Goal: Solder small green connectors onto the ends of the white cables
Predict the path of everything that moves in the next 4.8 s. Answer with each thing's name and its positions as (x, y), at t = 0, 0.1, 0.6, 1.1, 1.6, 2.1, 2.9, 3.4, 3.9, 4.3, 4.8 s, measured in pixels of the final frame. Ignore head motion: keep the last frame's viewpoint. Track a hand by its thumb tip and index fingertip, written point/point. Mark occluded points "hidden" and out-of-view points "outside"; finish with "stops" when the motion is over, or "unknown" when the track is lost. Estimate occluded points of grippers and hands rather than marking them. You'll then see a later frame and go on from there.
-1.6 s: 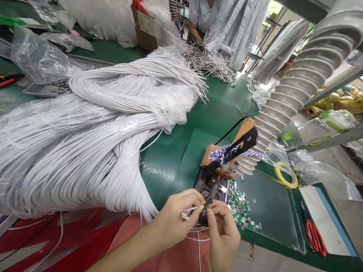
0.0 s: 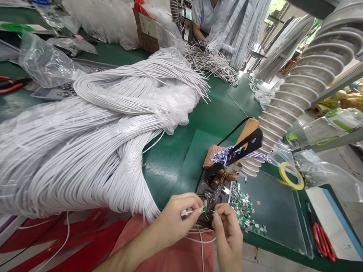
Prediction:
white cable: (191, 212) (192, 211) (193, 208) (189, 213) (198, 242) hidden hidden hidden hidden hidden hidden
small green connector: (205, 209) (206, 208) (208, 206) (205, 209) (209, 233) hidden hidden hidden hidden hidden hidden
white cable: hidden hidden hidden hidden hidden hidden (191, 222) (191, 220) (191, 218) (190, 216) (188, 214)
left hand: (201, 209)/(197, 222) (201, 207)/(198, 221) (204, 203)/(201, 218) (200, 208)/(195, 222) (202, 230)/(205, 249) (208, 262)/outside (199, 222)/(198, 230) (200, 224)/(202, 230) (201, 225)/(206, 230) (201, 222)/(202, 228) (198, 216)/(200, 226)
right hand: (218, 214)/(215, 218) (215, 215)/(212, 219) (213, 213)/(211, 217) (214, 219)/(212, 224) (211, 238)/(210, 246) unknown

